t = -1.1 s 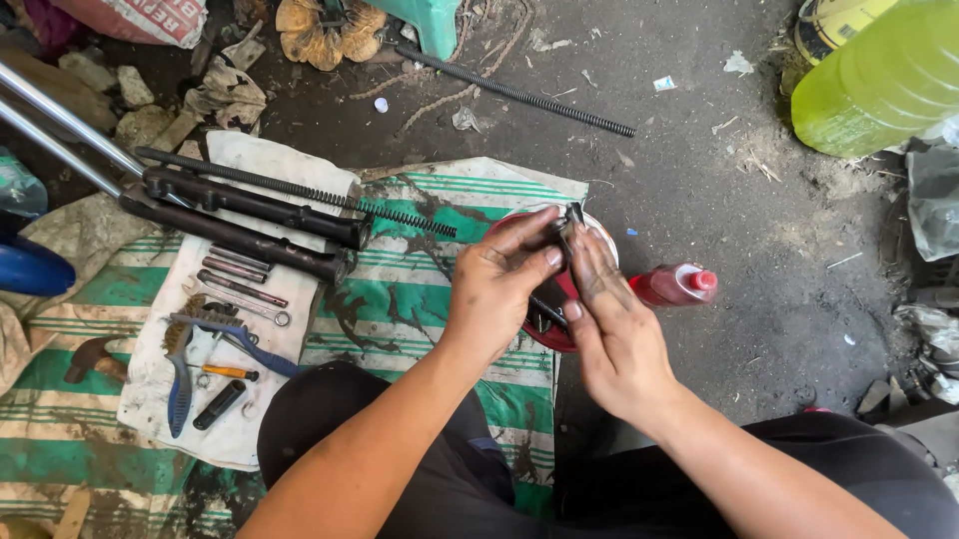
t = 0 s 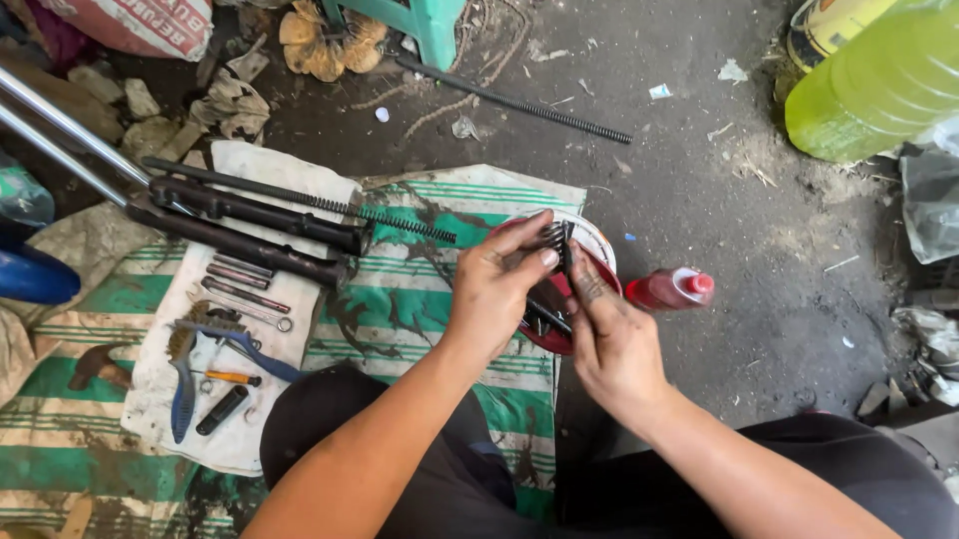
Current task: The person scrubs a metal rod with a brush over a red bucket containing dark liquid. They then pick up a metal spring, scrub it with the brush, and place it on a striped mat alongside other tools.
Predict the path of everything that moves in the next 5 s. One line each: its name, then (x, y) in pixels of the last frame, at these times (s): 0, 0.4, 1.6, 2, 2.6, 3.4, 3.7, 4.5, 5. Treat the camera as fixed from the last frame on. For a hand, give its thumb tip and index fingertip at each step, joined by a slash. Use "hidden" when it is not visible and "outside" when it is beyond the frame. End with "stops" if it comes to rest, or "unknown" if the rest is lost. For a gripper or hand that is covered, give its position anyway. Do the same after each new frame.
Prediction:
short metal coil spring: (557, 235) (559, 235) (566, 239) (562, 239) (562, 235) (570, 239) (576, 246) (555, 234) (560, 239)
black scrubbing brush: (569, 247) (585, 249) (571, 229) (571, 241) (600, 243) (578, 215) (579, 209) (599, 236) (578, 229)
left hand: (552, 256)/(544, 212) (557, 255)/(545, 206) (576, 260)/(572, 221) (566, 263)/(563, 221) (561, 254)/(550, 203) (579, 263)/(569, 220) (587, 268)/(578, 230) (551, 251)/(543, 201) (563, 262)/(558, 220)
right hand: (566, 302)/(566, 257) (595, 293)/(594, 246) (567, 289)/(578, 224) (563, 300)/(580, 239) (617, 291)/(620, 247) (587, 293)/(579, 219) (589, 290)/(584, 208) (622, 292)/(617, 239) (585, 302)/(569, 240)

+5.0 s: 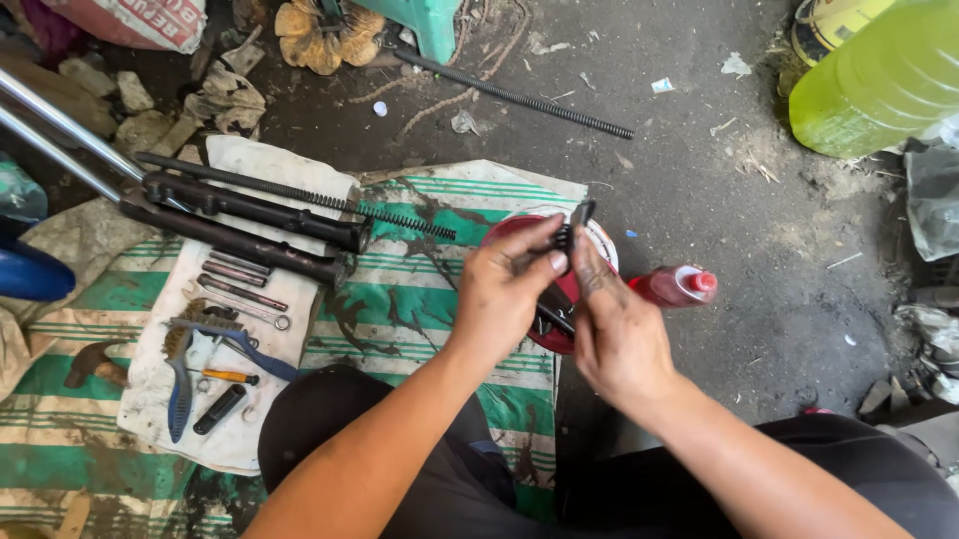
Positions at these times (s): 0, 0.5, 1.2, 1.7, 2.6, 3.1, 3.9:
black scrubbing brush: (580, 229) (569, 237) (597, 249) (575, 240) (578, 268) (587, 245) (579, 214)
left hand: (565, 262)/(560, 219) (560, 256)/(556, 216) (564, 257)/(550, 206) (571, 261)/(562, 219) (552, 235)/(544, 188) (556, 249)/(548, 201) (580, 264)/(571, 232)
right hand: (586, 303)/(571, 240) (575, 330)/(552, 274) (625, 299)/(619, 251) (589, 317)/(577, 254) (599, 319)/(586, 256) (610, 300)/(598, 255) (588, 288)/(585, 211)

